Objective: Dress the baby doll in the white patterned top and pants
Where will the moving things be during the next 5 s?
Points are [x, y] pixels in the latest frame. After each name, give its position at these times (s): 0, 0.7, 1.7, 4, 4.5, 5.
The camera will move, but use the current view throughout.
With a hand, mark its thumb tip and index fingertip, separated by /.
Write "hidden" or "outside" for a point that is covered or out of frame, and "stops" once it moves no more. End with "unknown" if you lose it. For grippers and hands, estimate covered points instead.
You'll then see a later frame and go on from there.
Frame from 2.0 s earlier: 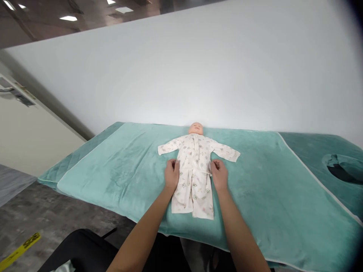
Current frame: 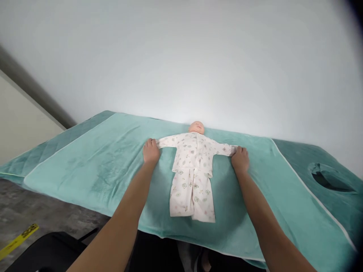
bundle of white and teal clothes: hidden outside hidden [165, 165] [254, 166] [233, 181]
left hand: [155, 146]/[155, 141] [171, 189]/[172, 182] [184, 215]/[188, 210] [162, 164]/[156, 153] [173, 174]/[175, 168] [168, 172]/[172, 171]
right hand: [237, 153]/[237, 150] [223, 185]/[220, 183] [205, 227]/[212, 230] [177, 181]/[179, 157] [250, 156]/[252, 150] [238, 177]/[241, 166]

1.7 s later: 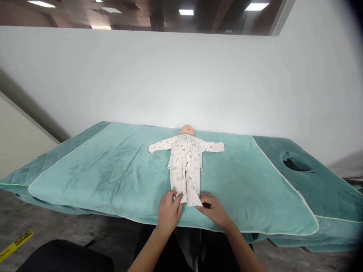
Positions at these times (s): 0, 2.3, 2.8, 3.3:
bundle of white and teal clothes: hidden [161, 162] [222, 149] [214, 166]
left hand: [179, 200]/[182, 196] [158, 157]/[153, 150] [168, 168]/[170, 164] [164, 168]/[167, 167]
right hand: [196, 206]/[202, 210] [170, 166]/[171, 152] [228, 148]/[230, 143] [223, 167]/[225, 159]

